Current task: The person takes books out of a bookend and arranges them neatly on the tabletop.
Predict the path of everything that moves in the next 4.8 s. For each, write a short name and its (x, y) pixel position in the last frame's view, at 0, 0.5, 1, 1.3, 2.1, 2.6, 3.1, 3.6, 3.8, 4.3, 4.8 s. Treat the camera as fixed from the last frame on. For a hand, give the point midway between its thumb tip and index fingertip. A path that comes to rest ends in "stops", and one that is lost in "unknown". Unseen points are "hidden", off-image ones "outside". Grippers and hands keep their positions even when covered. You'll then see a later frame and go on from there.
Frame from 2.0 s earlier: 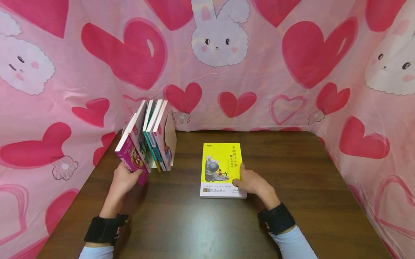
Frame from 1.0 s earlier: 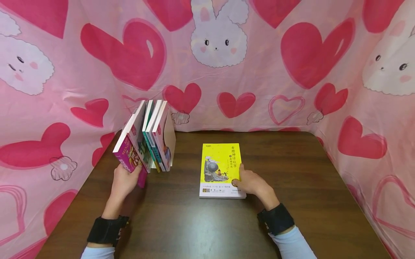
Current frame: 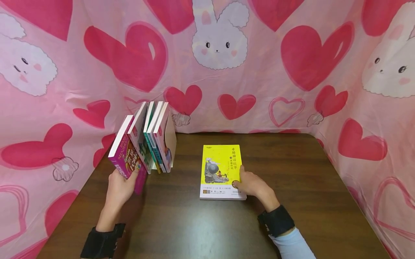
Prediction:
thick magenta book: (127, 155) (125, 158) (123, 161) (122, 162) (121, 168) (130, 169) (141, 165) (153, 162) (156, 162) (165, 160) (169, 158)
left hand: (131, 165) (127, 169) (125, 174) (124, 176) (125, 187) (134, 186) (144, 181) (153, 179) (156, 178) (163, 174) (165, 171)

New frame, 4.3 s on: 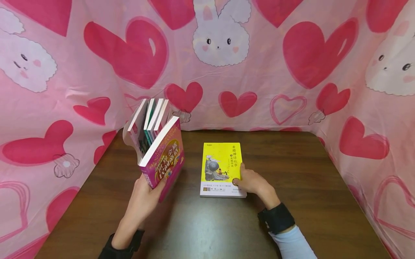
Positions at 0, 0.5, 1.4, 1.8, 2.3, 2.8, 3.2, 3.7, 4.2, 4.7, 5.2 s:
thick magenta book: (165, 158) (169, 156) (174, 153) (177, 151) (185, 151) (192, 151) (194, 150) (198, 150) (200, 149) (203, 149) (205, 149)
left hand: (163, 171) (165, 168) (169, 164) (172, 161) (180, 160) (185, 161) (183, 155) (184, 156) (184, 154) (182, 149) (182, 147)
right hand: (238, 176) (238, 176) (234, 159) (225, 153) (213, 153) (214, 152) (216, 152) (220, 152) (222, 151) stops

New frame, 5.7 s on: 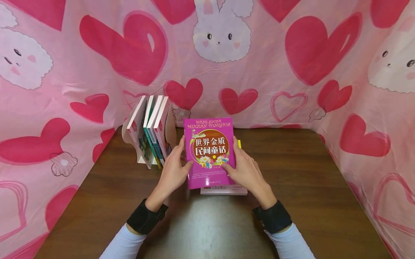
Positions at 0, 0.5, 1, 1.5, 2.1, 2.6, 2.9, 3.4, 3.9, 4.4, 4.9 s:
thick magenta book: (210, 153) (214, 155) (217, 158) (220, 159) (222, 162) (224, 164) stops
left hand: (188, 149) (193, 149) (197, 153) (202, 158) (208, 163) (210, 166) stops
right hand: (228, 153) (231, 155) (233, 159) (236, 159) (238, 161) (239, 163) (239, 164) (240, 164) (240, 166) stops

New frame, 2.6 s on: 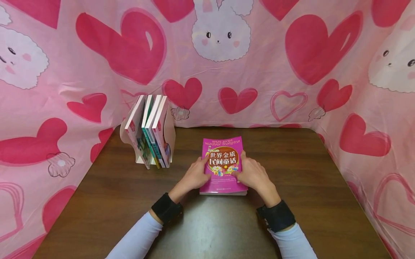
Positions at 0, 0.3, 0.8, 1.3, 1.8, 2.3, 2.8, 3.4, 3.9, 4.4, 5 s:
left hand: (209, 166) (210, 166) (211, 167) (211, 167) (210, 167) (210, 167) (208, 167) (195, 168) (167, 164) (143, 160) (139, 149)

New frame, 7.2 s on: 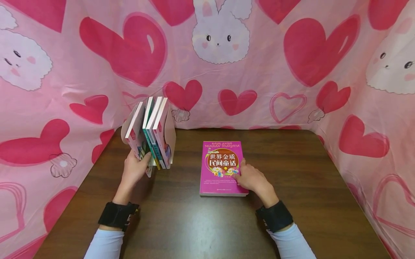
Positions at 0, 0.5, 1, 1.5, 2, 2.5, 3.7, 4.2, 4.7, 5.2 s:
pale pink picture book: (137, 137) (136, 137) (135, 139) (135, 141) (134, 143) (133, 144) (131, 153) (133, 158) (135, 162) (137, 164)
left hand: (143, 148) (143, 149) (141, 150) (140, 152) (139, 154) (138, 157) (135, 168) (136, 173) (138, 178) (142, 181)

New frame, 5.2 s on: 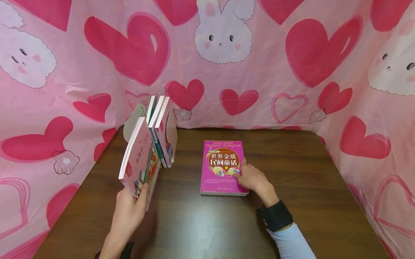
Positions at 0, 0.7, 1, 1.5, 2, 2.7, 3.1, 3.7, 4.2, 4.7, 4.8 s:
pale pink picture book: (139, 162) (153, 160) (159, 160) (164, 160) (172, 158) (180, 156) (185, 155) (191, 155) (195, 155) stops
left hand: (144, 179) (154, 178) (159, 177) (165, 174) (171, 171) (177, 168) (181, 166) (185, 165) (188, 164) (190, 162) (191, 162)
right hand: (240, 170) (240, 170) (240, 170) (240, 170) (240, 170) (240, 170) (240, 170) (240, 170) (231, 151) (221, 152) (220, 153)

